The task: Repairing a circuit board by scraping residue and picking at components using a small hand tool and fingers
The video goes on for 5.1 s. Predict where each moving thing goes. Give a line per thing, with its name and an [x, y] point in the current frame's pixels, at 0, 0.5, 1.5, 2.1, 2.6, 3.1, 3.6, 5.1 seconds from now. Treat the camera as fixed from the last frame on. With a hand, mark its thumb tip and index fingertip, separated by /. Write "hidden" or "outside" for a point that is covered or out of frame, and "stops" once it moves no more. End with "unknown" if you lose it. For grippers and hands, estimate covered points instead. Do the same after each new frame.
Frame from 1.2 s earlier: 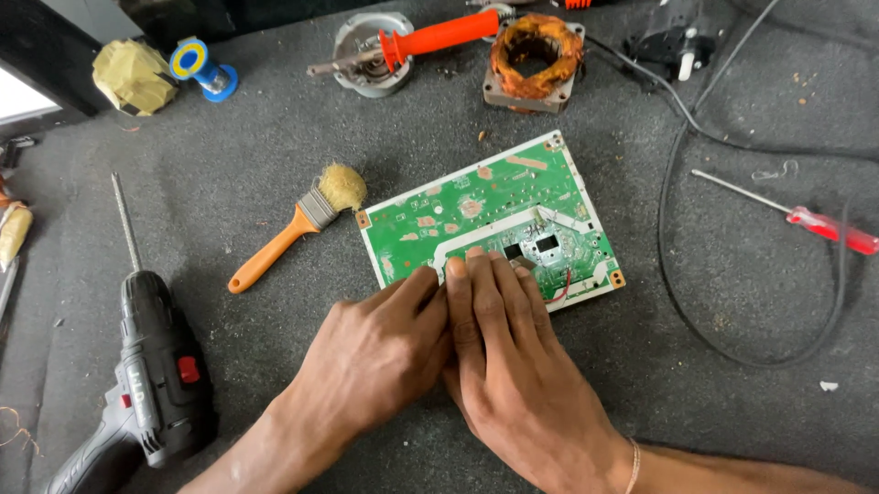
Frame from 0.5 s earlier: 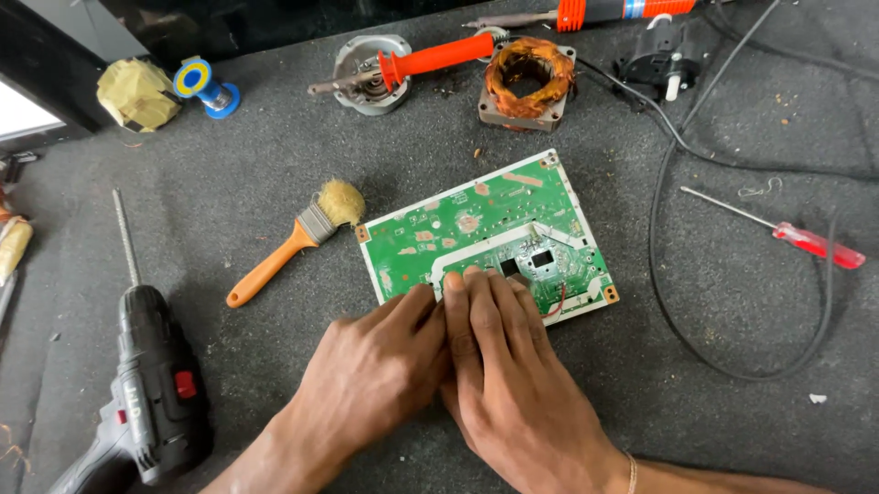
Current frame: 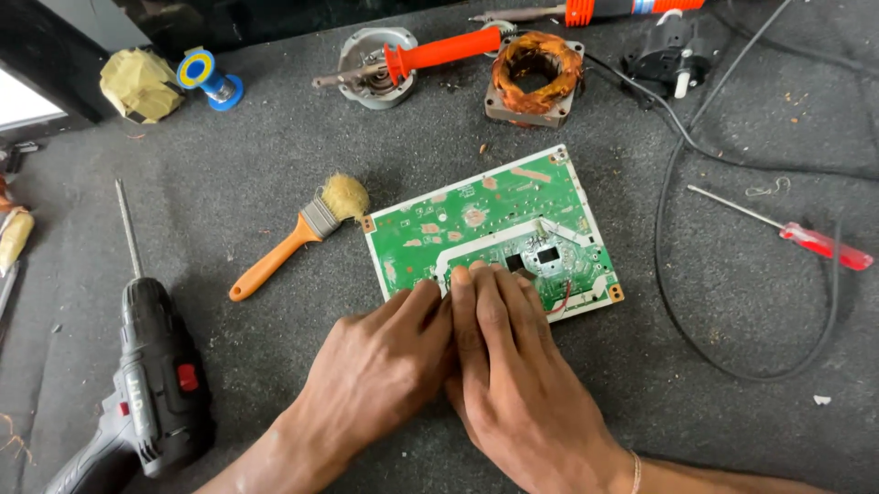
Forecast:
left hand: [443, 331]/[438, 326] [442, 332]/[435, 331] [443, 334]/[441, 325] [443, 342]/[435, 331] [446, 341]/[441, 335] [447, 345]/[439, 336] [451, 348]/[444, 337] [445, 343]/[440, 331]
right hand: [452, 349]/[461, 274] [452, 350]/[460, 272] [456, 353]/[461, 275] [454, 359]/[460, 273] [449, 364]/[461, 278] [448, 366]/[462, 278] [448, 363]/[462, 280] [451, 350]/[463, 272]

